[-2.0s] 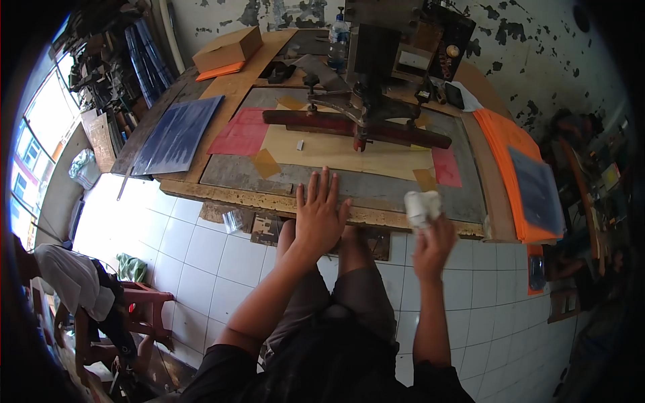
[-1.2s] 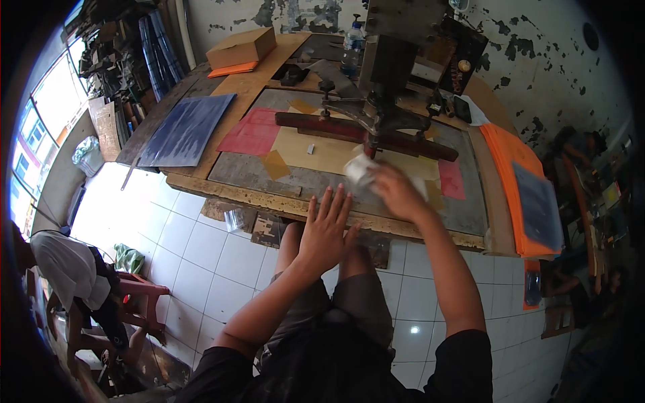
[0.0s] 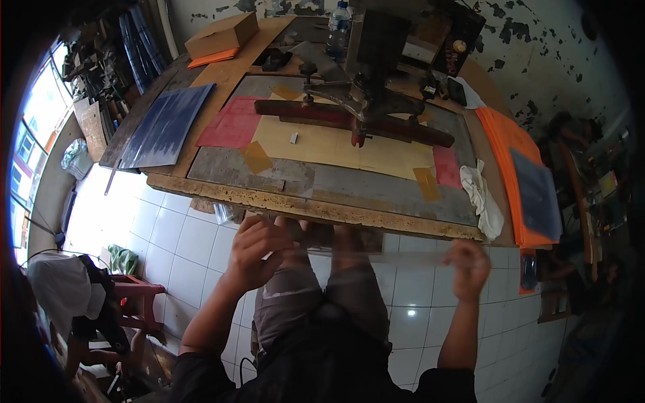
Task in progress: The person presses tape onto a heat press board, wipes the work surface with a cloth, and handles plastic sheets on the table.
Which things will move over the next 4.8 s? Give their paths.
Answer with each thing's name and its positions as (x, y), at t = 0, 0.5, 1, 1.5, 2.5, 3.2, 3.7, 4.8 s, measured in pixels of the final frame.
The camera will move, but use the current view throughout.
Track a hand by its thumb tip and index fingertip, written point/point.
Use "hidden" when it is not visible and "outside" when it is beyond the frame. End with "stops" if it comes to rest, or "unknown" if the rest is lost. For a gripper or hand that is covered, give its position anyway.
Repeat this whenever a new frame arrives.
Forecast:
white cloth: (482, 199) (482, 199) (480, 181) (391, 185) (368, 154) (368, 196) (406, 198) (443, 197)
clear plastic sheet: (368, 256) (361, 200) (357, 192) stops
left hand: (290, 250)/(293, 244) (311, 200)/(310, 174) (340, 225)/(338, 195) (346, 235)/(347, 207) (339, 244)/(352, 220) (335, 246)/(348, 223) (335, 247)/(350, 220) (345, 246)/(353, 217)
right hand: (450, 250)/(455, 237) (428, 198)/(438, 177) (489, 192)/(489, 180) (386, 202)/(394, 181) (358, 169)/(367, 152) (377, 219)/(374, 194) (399, 226)/(401, 199) (440, 212)/(444, 194)

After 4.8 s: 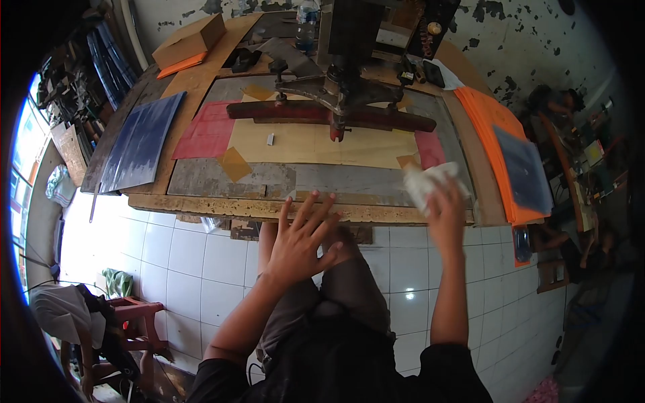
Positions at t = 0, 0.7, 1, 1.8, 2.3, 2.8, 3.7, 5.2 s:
white cloth: (431, 184) (336, 198) (441, 197) (440, 216) (388, 215) (482, 184) stops
clear plastic sheet: (338, 191) (341, 192) (340, 192) (340, 192) (341, 191) (340, 198) (341, 197) (318, 175)
left hand: (336, 245)/(340, 215) (316, 187)/(321, 159) (319, 194)/(323, 164) (323, 194)/(323, 162) (324, 194)/(322, 162) (318, 223)/(315, 191) (334, 206)/(335, 175) (283, 161)/(280, 150)
right hand: (429, 199)/(431, 181) (330, 228)/(326, 203) (432, 210)/(439, 193) (428, 229)/(428, 222) (386, 234)/(380, 224) (486, 201)/(496, 173) (411, 238)/(391, 244) (394, 164)/(388, 153)

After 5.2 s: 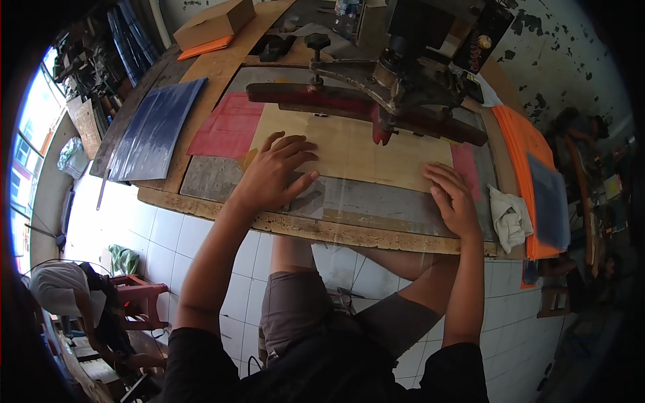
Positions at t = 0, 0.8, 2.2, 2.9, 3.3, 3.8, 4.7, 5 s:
left hand: (314, 174)/(311, 159) (310, 168)/(310, 154) (305, 168)/(311, 146) (305, 168)/(311, 146) (307, 167)/(312, 146) (289, 176)/(297, 154) (267, 231)/(249, 210) (267, 230)/(249, 210)
right hand: (432, 189)/(427, 175) (430, 191)/(428, 174) (427, 195)/(429, 172) (426, 195)/(429, 172) (427, 194)/(430, 171) (435, 203)/(439, 184) (454, 213)/(459, 201) (457, 212)/(460, 204)

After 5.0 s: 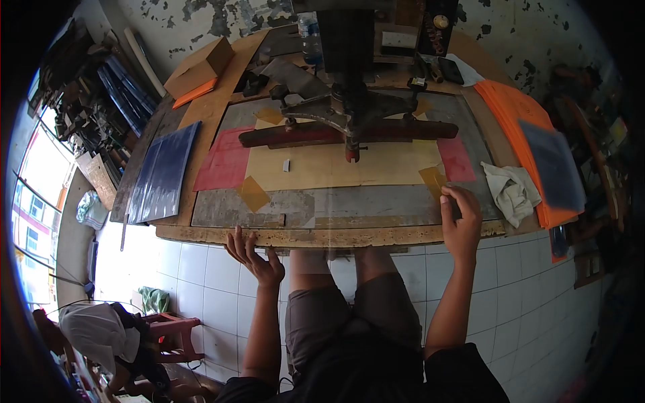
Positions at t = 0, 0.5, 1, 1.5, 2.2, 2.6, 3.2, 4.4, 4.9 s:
clear plastic sheet: (338, 210) (340, 209) (338, 209) (338, 210) (345, 190) (343, 193) (341, 194) (338, 192) (336, 191)
left hand: (270, 247)/(250, 232) (269, 246)/(251, 232) (269, 247)/(251, 233) (269, 247)/(251, 232) (289, 152)/(283, 132) (289, 148)/(290, 138) (289, 151)/(286, 134) (296, 166)/(299, 155) (305, 185)/(310, 173)
right hand: (445, 198)/(447, 189) (444, 198)/(447, 190) (445, 198)/(447, 191) (444, 198)/(446, 192) (407, 142)/(414, 128) (409, 139)/(411, 128) (411, 143)/(410, 140) (403, 168)/(406, 141) (401, 176)/(397, 161)

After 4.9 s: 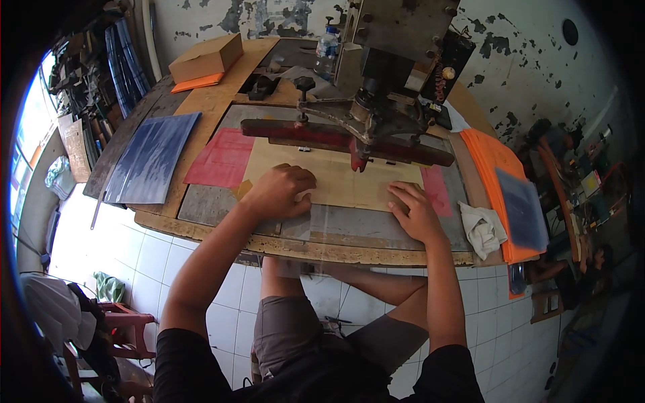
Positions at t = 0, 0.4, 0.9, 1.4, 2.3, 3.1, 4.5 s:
clear plastic sheet: (333, 208) (334, 209) (333, 211) (334, 209) (334, 215) (331, 225) (332, 226)
left hand: (306, 198)/(312, 187) (306, 194)/(312, 182) (306, 191)/(310, 182) (306, 190)/(311, 183) (303, 187)/(309, 180) (259, 248)/(231, 236) unknown
right hand: (393, 203)/(391, 190) (394, 200)/(392, 184) (396, 200)/(395, 188) (398, 199)/(396, 188) (398, 201)/(399, 189) (421, 224)/(422, 218) (421, 224)/(424, 219)

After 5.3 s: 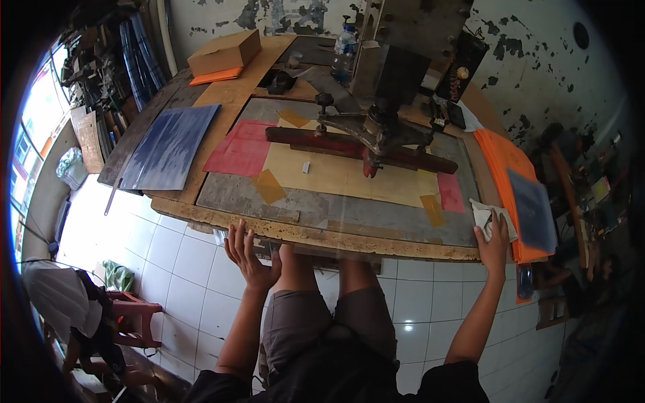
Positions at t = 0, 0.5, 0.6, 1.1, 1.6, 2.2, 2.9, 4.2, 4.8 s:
white cloth: (491, 219) (406, 204) (359, 215) (345, 169) (376, 175) (365, 170) (345, 220) (464, 228) (423, 207)
clear plastic sheet: (345, 219) (340, 216) (339, 218) (342, 218) (340, 221) (342, 221) (344, 222) (366, 225) (368, 224)
left hand: (274, 248)/(252, 229) (307, 254)/(308, 231) (306, 254)/(307, 232) (307, 253)/(307, 230) (306, 254)/(307, 232) (307, 253)/(307, 232) (298, 258)/(286, 231) (337, 268)/(334, 269) (344, 269)/(351, 255)
right hand: (480, 228)/(494, 212) (410, 226)/(409, 210) (367, 236)/(360, 220) (341, 191)/(337, 172) (373, 190)/(372, 169) (346, 188)/(352, 164) (335, 248)/(327, 227) (462, 230)/(472, 228) (410, 217)/(418, 201)

